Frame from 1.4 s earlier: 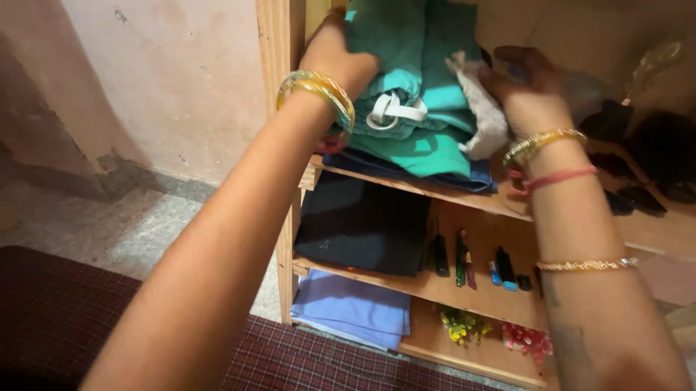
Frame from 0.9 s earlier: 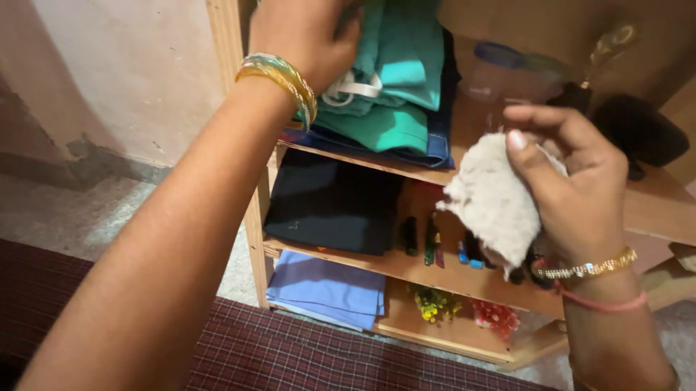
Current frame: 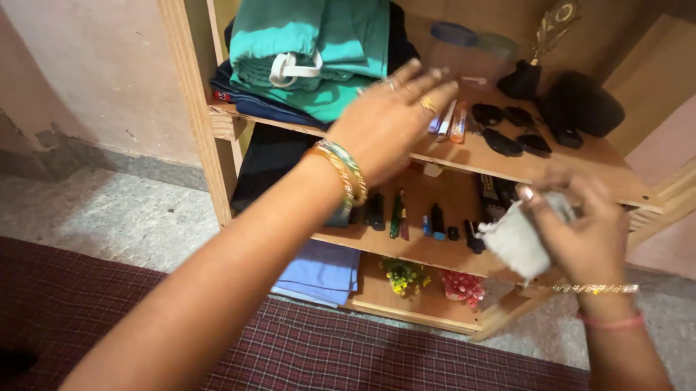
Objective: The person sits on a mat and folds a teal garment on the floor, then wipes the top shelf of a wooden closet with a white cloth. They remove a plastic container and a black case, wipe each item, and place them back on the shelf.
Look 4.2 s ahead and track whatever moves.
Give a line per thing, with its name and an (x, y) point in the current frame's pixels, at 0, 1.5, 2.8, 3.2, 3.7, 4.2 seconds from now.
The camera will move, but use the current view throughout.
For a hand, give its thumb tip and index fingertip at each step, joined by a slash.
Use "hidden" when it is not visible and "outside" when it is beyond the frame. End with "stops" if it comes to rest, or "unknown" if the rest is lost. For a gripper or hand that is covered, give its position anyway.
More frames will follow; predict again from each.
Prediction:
white cloth: (520, 239) (565, 248) hidden (566, 183) (576, 170) (569, 169)
slim black remote: (559, 123) (559, 123) (559, 123) (559, 123) (559, 123) (553, 106)
bunch of pens: (449, 122) (482, 141) hidden hidden hidden hidden
black sunglasses: (517, 143) (537, 179) (378, 376) hidden hidden hidden
black sunglasses: (503, 116) (503, 116) (384, 363) hidden hidden hidden
left hand: (412, 125)/(450, 79) (468, 174)/(477, 166) (364, 347)/(365, 332) (471, 132)/(474, 112) (471, 135)/(448, 126) (466, 134)/(446, 127)
right hand: (522, 202)/(535, 191) (584, 226)/(569, 196) (453, 350)/(453, 327) (571, 137)/(632, 104) (551, 129)/(594, 87) (549, 129)/(579, 101)

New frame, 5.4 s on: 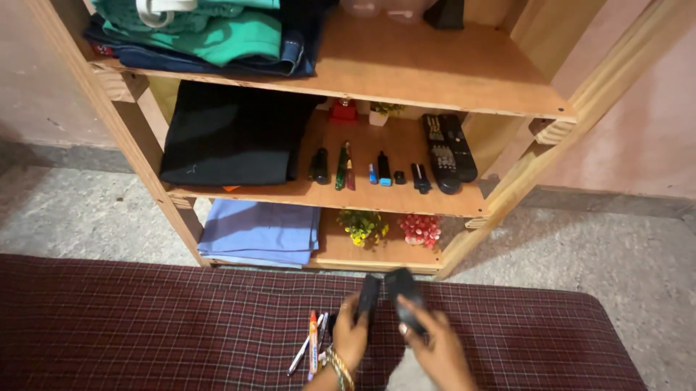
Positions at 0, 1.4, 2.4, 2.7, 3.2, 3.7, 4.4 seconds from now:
white cloth: (407, 375) (476, 74) (480, 71) (480, 122) hidden hidden (411, 42)
clear container with blue lid: (362, 7) (362, 7) (362, 7) (362, 7) (362, 7) (362, 7) outside
black glasses case: (406, 301) hidden hidden (397, 324) stops
gold trophy with black base: (446, 13) (460, 1) (476, 25) (461, 56) (372, 323) (359, 321) (359, 321)
left hand: (367, 313)/(363, 293) (410, 79)/(376, 68) (405, 84)/(379, 71) (403, 82)/(381, 72) (405, 79)/(382, 71) (406, 82)/(382, 69) (402, 77)/(378, 68)
right hand: (402, 331)/(403, 301) (448, 24)/(448, 0) (458, 9)/(475, 7) (448, 58)/(469, 45) (401, 286)/(418, 279) unknown

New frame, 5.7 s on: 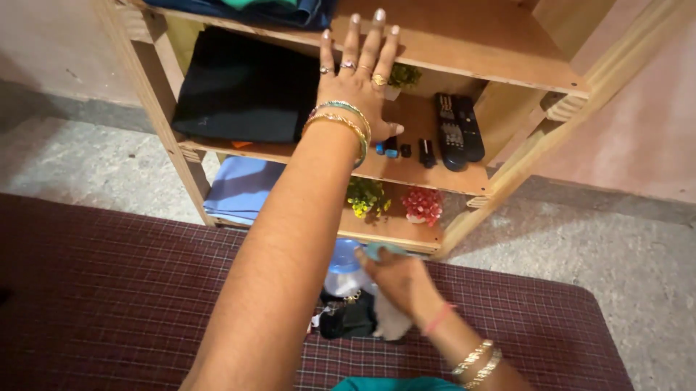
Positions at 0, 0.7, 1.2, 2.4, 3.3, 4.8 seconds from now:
white cloth: (391, 317) (361, 351) (369, 313) (328, 283) (265, 313) (307, 322)
clear container with blue lid: (344, 268) (301, 317) (271, 376) (301, 281) (289, 289) (292, 298)
clear container with green lid: (378, 258) (356, 286) (335, 258) stops
left hand: (395, 134)/(391, 30) (395, 133)/(391, 33) (299, 354)/(266, 316) (268, 266)/(307, 271) (269, 281)/(295, 284) (295, 316)/(283, 284)
right hand: (381, 271)/(361, 247) (358, 308)/(347, 289) (395, 311)/(393, 300) (330, 322)/(342, 293) (266, 327)/(276, 278) (314, 307)/(316, 288)

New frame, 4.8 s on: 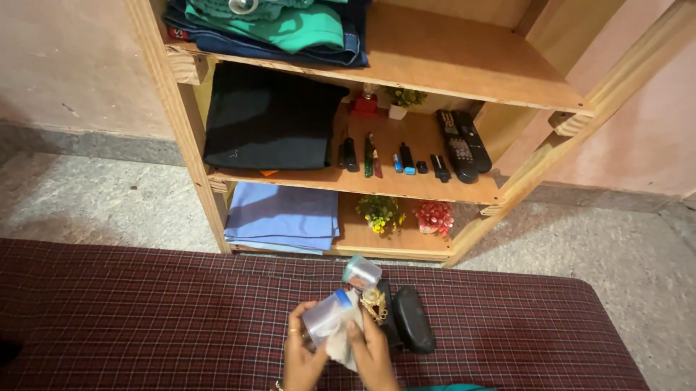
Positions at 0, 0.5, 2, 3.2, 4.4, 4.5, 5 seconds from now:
white cloth: (344, 339) (332, 352) (337, 316) (371, 317) (350, 324) (311, 320) (308, 329)
clear container with blue lid: (328, 316) (315, 338) (319, 335) (348, 326) (326, 311) (318, 320) (321, 312)
left hand: (332, 334)/(315, 303) (307, 311)/(335, 333) (297, 314)/(325, 333) (333, 334)/(340, 307) (307, 316)/(320, 293) (307, 322)/(328, 304) (291, 312)/(328, 314)
right hand: (350, 322)/(348, 304) (332, 361)/(323, 315) (346, 300)/(328, 290) (370, 297)/(349, 280) (360, 334)/(361, 284) (310, 336)/(316, 289) (304, 343)/(298, 314)

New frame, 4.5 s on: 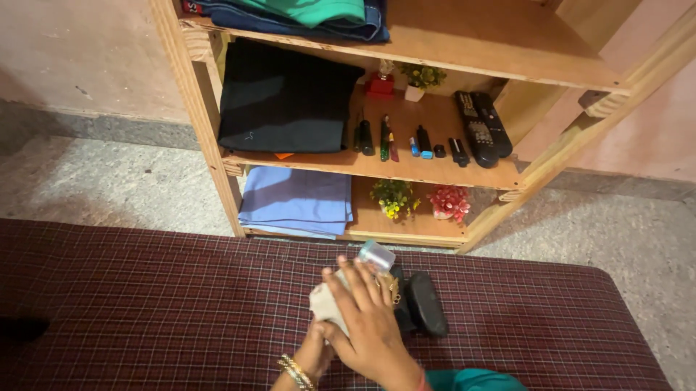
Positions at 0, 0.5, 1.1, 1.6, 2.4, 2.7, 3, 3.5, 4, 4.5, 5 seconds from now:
white cloth: (326, 304) (323, 313) (351, 291) (358, 330) (377, 319) (371, 311) (433, 264) (508, 23) (470, 25) (450, 18) (450, 19)
clear container with blue lid: (332, 304) (334, 297) (350, 319) (339, 329) (352, 299) (360, 290) (410, 223) outside outside outside outside
left hand: (320, 306)/(342, 289) (305, 296)/(341, 298) (324, 303)/(339, 311) (322, 295)/(357, 322) (366, 326)/(326, 285) (364, 314)/(329, 281) (408, 251)/(359, 202) (444, 76)/(422, 20) (413, 67)/(419, 39) stops
right hand: (326, 320)/(331, 273) (319, 326)/(314, 298) (349, 274)/(328, 277) (359, 306)/(325, 295) (391, 290)/(370, 274) (389, 301)/(389, 272) (407, 271)/(463, 214) (487, 39)/outside outside outside outside

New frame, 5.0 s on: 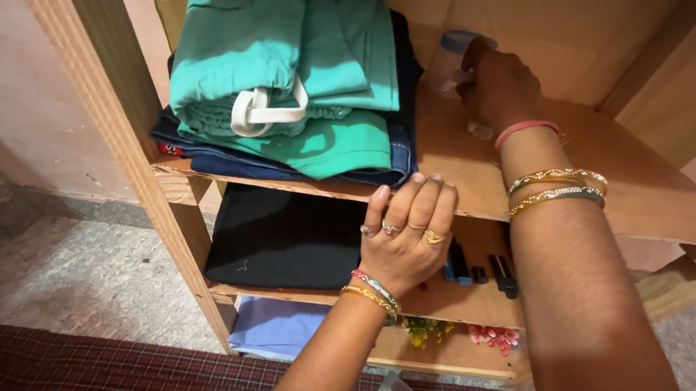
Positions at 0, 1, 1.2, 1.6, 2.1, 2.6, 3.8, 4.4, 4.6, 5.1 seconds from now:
white cloth: (480, 129) (464, 162) (468, 290) outside outside outside outside outside outside outside
clear container with blue lid: (457, 63) (452, 89) stops
clear container with green lid: (394, 382) (394, 382) (394, 382) (400, 388) outside outside outside outside outside outside
left hand: (439, 203)/(449, 183) (426, 244)/(440, 183) (410, 329)/(425, 272) outside/(367, 365) outside/(382, 377) outside outside outside outside outside
right hand: (464, 84)/(473, 61) (450, 165)/(444, 151) (472, 294)/(471, 272) outside outside outside outside outside outside outside

